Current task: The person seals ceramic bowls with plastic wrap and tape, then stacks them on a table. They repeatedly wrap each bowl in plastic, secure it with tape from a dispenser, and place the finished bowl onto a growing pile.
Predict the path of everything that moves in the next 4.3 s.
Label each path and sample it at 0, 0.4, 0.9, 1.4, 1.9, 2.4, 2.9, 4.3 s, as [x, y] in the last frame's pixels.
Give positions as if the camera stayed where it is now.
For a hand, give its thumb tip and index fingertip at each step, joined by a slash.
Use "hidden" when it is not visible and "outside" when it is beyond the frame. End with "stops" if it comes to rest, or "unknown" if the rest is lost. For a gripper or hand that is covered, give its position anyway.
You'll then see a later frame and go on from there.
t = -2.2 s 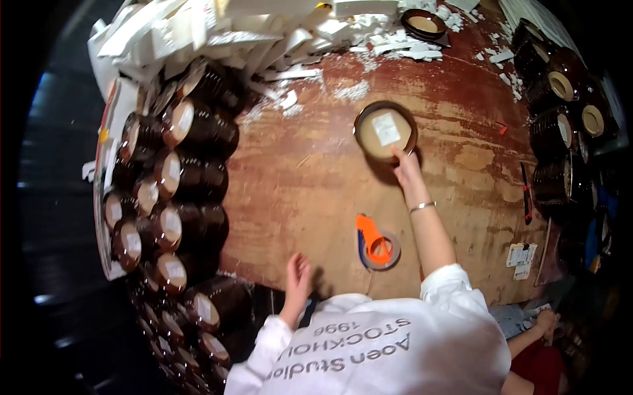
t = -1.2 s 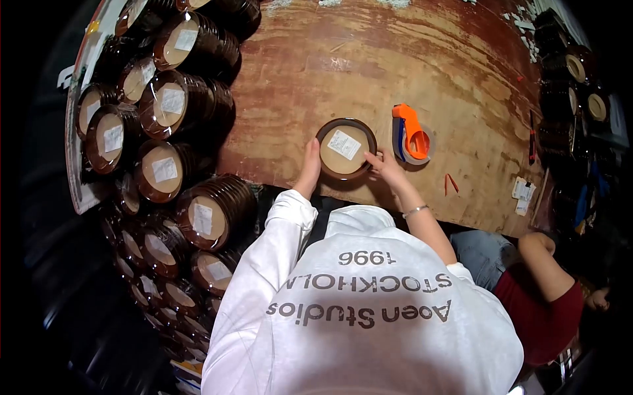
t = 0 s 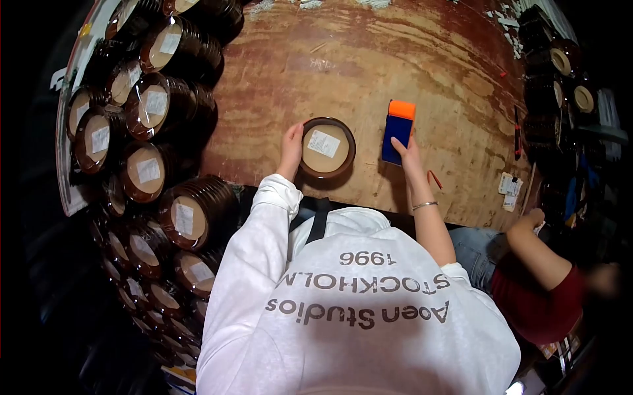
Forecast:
orange and blue tape dispenser: [399, 133] [397, 150] [382, 196] [369, 203] [361, 191] [363, 189] [343, 208] [396, 161]
left hand: [299, 124]/[308, 121] [313, 116]/[311, 104] [357, 230]/[366, 192] [337, 211]/[339, 197] [321, 180]/[335, 169] [322, 185]/[311, 158] [297, 191]/[291, 167] [273, 141]/[270, 146]
right hand: [393, 136]/[395, 133] [401, 168]/[386, 149] [390, 240]/[367, 209] [381, 247]/[353, 214] [370, 232]/[347, 197] [376, 233]/[350, 193] [356, 237]/[344, 208] [390, 181]/[397, 166]

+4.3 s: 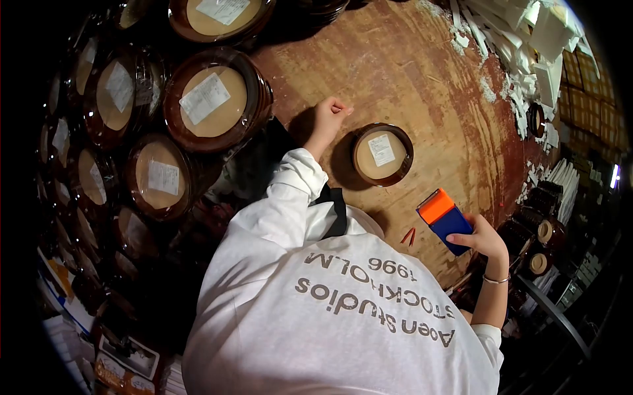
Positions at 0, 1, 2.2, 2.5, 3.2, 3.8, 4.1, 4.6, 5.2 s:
stack of brown ceramic bowls with white label: [382, 154] [385, 156] [395, 157] [387, 153] [379, 138] [378, 139] [400, 151] [376, 150] [387, 152]
orange and blue tape dispenser: [445, 222] [441, 214] [421, 217] [406, 202] [416, 192] [438, 237] [443, 225] [466, 220] [458, 260]
left hand: [352, 109]/[344, 110] [374, 143]/[361, 126] [377, 184]/[410, 176] [387, 187]/[404, 184] [378, 172]/[386, 163] [368, 183]/[377, 175] [419, 152]/[425, 135] [361, 138]/[358, 131] [464, 220]/[453, 208]
right hand: [450, 239]/[451, 229] [444, 229]/[444, 220] [421, 217]/[421, 219] [403, 196]/[404, 198] [390, 182]/[392, 175] [450, 234]/[435, 232] [453, 231]/[440, 224] [468, 241]/[455, 220] [450, 293]/[449, 254]

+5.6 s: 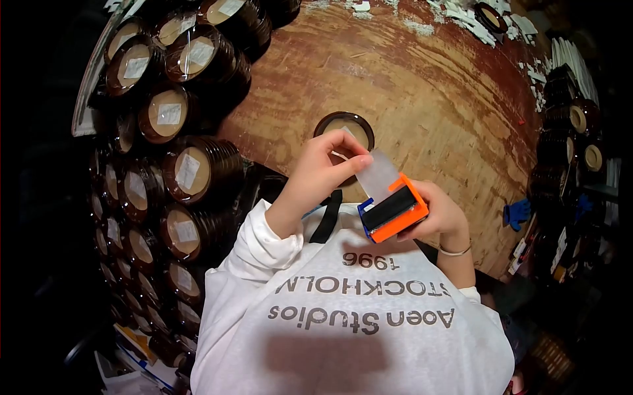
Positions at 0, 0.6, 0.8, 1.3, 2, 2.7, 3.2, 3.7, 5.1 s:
stack of brown ceramic bowls with white label: [343, 138] [343, 138] [343, 138] [343, 138] [343, 138] [343, 138] [343, 138] [340, 140] [343, 116]
orange and blue tape dispenser: [390, 202] [374, 199] [375, 192] [374, 179] [439, 180] [409, 146] [412, 148] [415, 149] [387, 156]
left hand: [367, 161]/[365, 155] [361, 154]/[360, 153] [358, 140]/[355, 140] [337, 123]/[334, 121] [268, 107]/[265, 110] [315, 129]/[311, 130] [310, 130]/[306, 127] [349, 175]/[343, 148] [346, 142]/[346, 125]
right hand: [401, 241]/[390, 205] [388, 237]/[375, 197] [389, 230]/[376, 191] [382, 207]/[374, 179] [444, 198]/[441, 185] [409, 151]/[417, 148] [412, 150]/[419, 148] [414, 154]/[421, 156] [401, 146]/[386, 155]

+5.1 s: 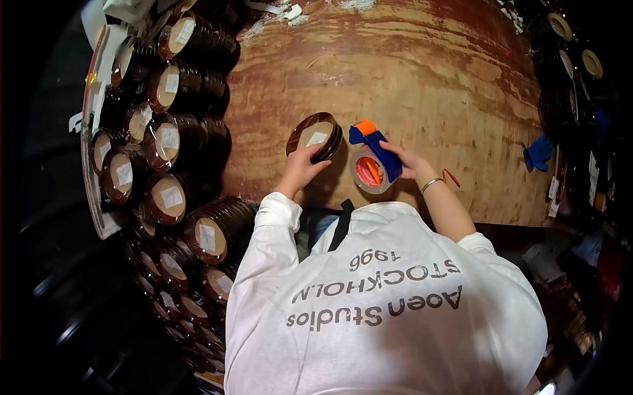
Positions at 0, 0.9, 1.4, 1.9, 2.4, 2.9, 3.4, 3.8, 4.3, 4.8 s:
stack of brown ceramic bowls with white label: [315, 138] [307, 103] [331, 92] [327, 102] [334, 140] [335, 139] [336, 151] [330, 161] [330, 162] [349, 154]
orange and blue tape dispenser: [374, 158] [345, 157] [348, 160] [361, 157] [379, 149] [371, 148] [375, 148] [365, 152] [360, 147] [385, 184]
left hand: [328, 161]/[322, 144] [309, 82]/[277, 85] [352, 69]/[345, 68] [327, 83]/[319, 78] [312, 134]/[310, 140] [314, 137]/[313, 138] [315, 154]/[312, 158] [318, 155]/[293, 136] [338, 152]/[326, 136] [345, 148]/[325, 151]
right hand: [383, 143]/[373, 156] [357, 138]/[343, 150] [365, 143]/[348, 147] [383, 141]/[367, 148] [395, 125]/[379, 130] [384, 124]/[366, 136] [385, 122]/[372, 133] [369, 124]/[358, 136] [362, 120]/[348, 131] [385, 176]/[382, 195]

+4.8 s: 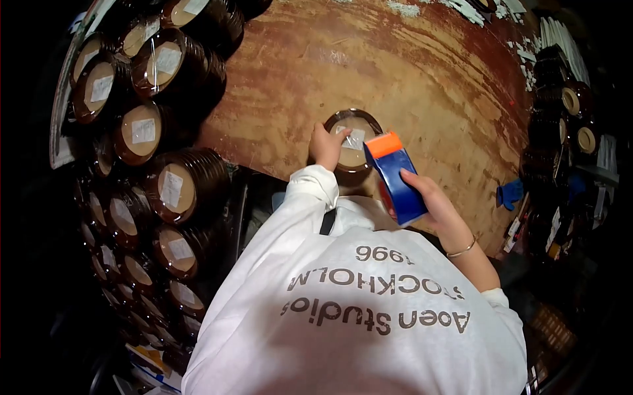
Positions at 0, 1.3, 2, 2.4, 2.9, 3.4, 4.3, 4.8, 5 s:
stack of brown ceramic bowls with white label: [353, 139] [357, 142] [346, 135] [354, 140] [350, 138] [212, 318] [192, 349] [188, 361] [185, 366]
orange and blue tape dispenser: [395, 178] [392, 183] [431, 154] [420, 163] [420, 163] [420, 163] hidden hidden hidden
left hand: [350, 132]/[326, 129] [364, 178]/[375, 167] [359, 172]/[366, 158] [360, 195]/[359, 189] [303, 187]/[299, 180] [181, 328]/[179, 273] [177, 345]/[171, 328] [181, 357]/[177, 344] [191, 363]/[182, 349]
right hand: [406, 169]/[394, 187] [384, 177]/[388, 177] [416, 161]/[433, 160] [387, 170]/[399, 161] [360, 144]/[352, 146] [280, 225]/[228, 213] [170, 306]/[174, 301] [163, 329]/[170, 327] [177, 350]/[172, 336]

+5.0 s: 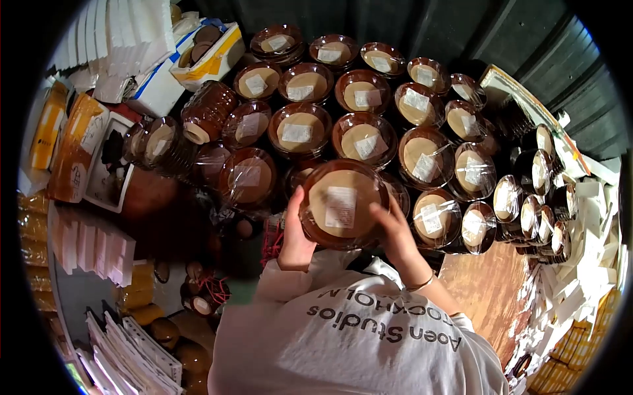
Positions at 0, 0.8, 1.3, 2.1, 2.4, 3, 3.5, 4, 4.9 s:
stack of brown ceramic bowls with white label: [343, 204] [310, 187] [310, 188] [310, 187] [311, 186] [310, 187] [310, 185] [311, 189] [315, 193]
left hand: [297, 188]/[321, 179] [269, 196]/[286, 184] [286, 207]/[275, 198] [275, 195]/[279, 190] [276, 195]/[279, 190] [285, 214]/[281, 201] [282, 210]/[281, 197] [285, 222]/[278, 209] [373, 260]/[373, 261]
right hand: [377, 203]/[372, 188] [333, 185]/[333, 172] [326, 207]/[335, 177] [331, 208]/[331, 231] [333, 209]/[331, 231] [332, 212]/[326, 222] [331, 208]/[323, 222] [336, 225]/[329, 220] [387, 265]/[376, 265]

